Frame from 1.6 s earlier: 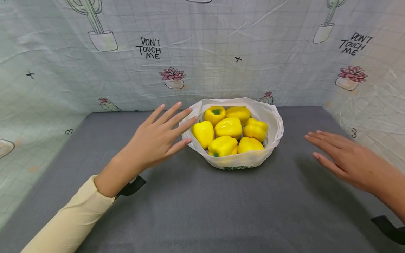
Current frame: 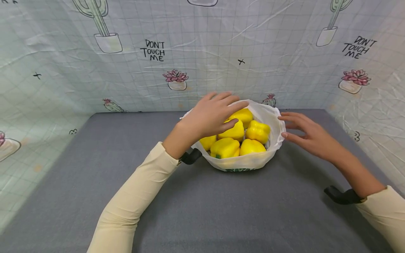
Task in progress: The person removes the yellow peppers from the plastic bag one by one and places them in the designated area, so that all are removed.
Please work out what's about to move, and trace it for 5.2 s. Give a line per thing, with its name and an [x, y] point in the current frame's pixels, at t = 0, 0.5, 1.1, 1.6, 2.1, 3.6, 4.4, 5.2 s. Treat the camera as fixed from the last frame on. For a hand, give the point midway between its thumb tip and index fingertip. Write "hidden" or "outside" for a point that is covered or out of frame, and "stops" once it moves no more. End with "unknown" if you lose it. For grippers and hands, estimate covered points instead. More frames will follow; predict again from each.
yellow bell pepper: [259, 131] [259, 131] [259, 131] [259, 131] [257, 133] [260, 117] [262, 112] [259, 109]
left hand: [241, 113] [249, 114] [258, 123] [261, 128] [260, 129] [261, 118] [264, 110] [262, 107]

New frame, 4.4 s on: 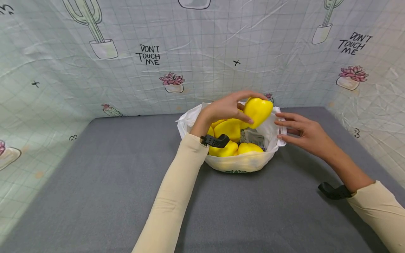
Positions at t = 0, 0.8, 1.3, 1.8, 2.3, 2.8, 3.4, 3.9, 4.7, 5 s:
yellow bell pepper: [258, 112] [254, 109] [249, 106] [243, 110] [236, 114] [228, 119] [213, 121] [200, 126] [181, 133] [174, 135]
left hand: [260, 110] [258, 107] [253, 105] [246, 108] [238, 113] [230, 118] [214, 120] [201, 124] [181, 132] [173, 134]

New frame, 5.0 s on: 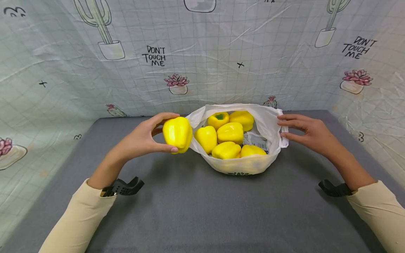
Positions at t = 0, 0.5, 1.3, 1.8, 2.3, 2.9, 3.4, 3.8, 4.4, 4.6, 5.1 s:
yellow bell pepper: [178, 134] [163, 137] [152, 134] [146, 131] [141, 128] [132, 127] [133, 126] [136, 122] stops
left hand: [177, 133] [163, 136] [152, 133] [145, 129] [139, 126] [132, 126] [131, 125] [134, 120] [136, 121] [135, 122] [134, 125]

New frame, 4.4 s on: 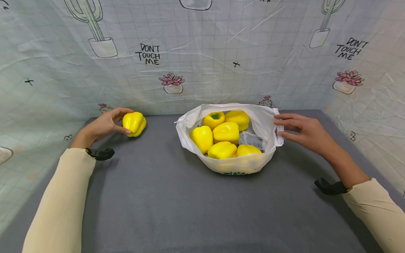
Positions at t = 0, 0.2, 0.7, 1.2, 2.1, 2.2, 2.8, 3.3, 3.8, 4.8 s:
left hand: [130, 121] [129, 122] [128, 125] [129, 124] [142, 121] [147, 121] [187, 125] [205, 126] [216, 132] [227, 128]

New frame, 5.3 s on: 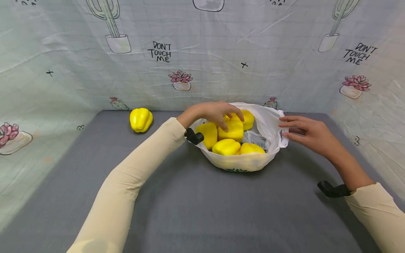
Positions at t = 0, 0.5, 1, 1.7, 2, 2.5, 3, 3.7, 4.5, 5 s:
yellow bell pepper: [231, 129] [234, 132] [236, 133] [240, 129] [242, 126] [242, 123] [241, 121] [235, 118] [217, 111] [212, 112]
left hand: [234, 126] [232, 134] [235, 136] [242, 131] [244, 126] [243, 123] [242, 121] [237, 118] [218, 111] [213, 112]

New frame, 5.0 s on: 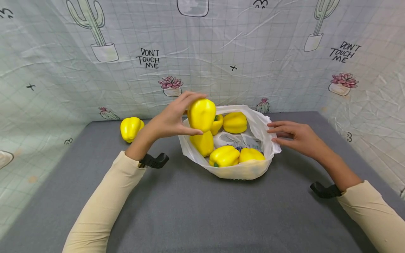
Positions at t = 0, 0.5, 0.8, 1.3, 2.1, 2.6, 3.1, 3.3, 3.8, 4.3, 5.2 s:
yellow bell pepper: [202, 115] [194, 115] [190, 115] [177, 115] [158, 116] [150, 117] [140, 119] [135, 120] [123, 119] [107, 124] [105, 128]
left hand: [203, 115] [195, 116] [190, 116] [177, 115] [157, 117] [150, 117] [140, 121] [135, 121] [122, 118] [107, 123] [103, 125]

